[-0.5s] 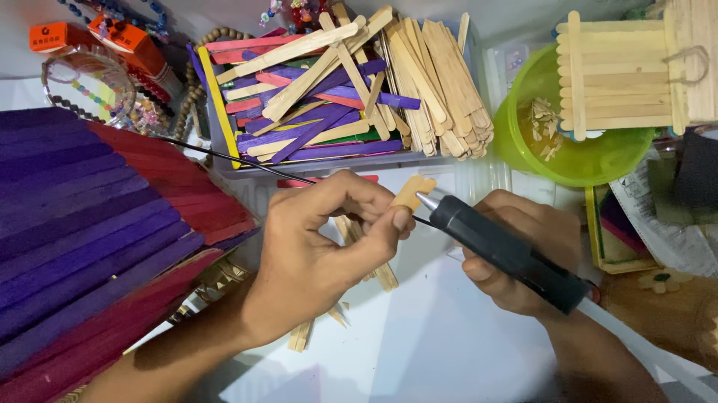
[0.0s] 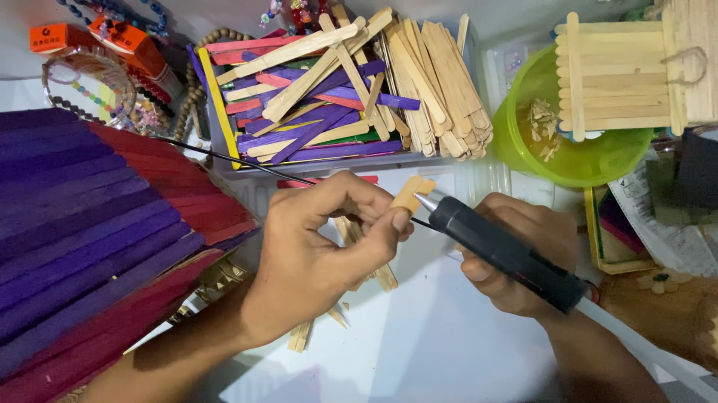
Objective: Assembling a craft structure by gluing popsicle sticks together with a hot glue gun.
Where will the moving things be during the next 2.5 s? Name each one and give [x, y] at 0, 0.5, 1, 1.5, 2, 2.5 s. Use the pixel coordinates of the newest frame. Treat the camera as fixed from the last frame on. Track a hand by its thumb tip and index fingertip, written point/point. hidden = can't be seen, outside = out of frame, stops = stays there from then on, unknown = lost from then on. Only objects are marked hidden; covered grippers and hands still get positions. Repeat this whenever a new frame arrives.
black hot glue gun: [505, 253] [515, 251] [525, 224] [485, 230] [485, 231] [466, 218]
short wooden popsicle stick piece: [412, 195] [411, 195] [415, 200] [400, 178] [388, 171] [383, 175]
left hand: [404, 215]/[395, 222] [404, 215]/[394, 226] [406, 220]/[398, 223] [384, 211]/[385, 207] [363, 195]/[365, 197] [372, 199]/[357, 205]
right hand: [469, 264]/[467, 255] [477, 268]/[486, 269] [492, 235]/[518, 204] [464, 248]/[449, 213] [463, 248]/[450, 210] [445, 234]/[453, 221]

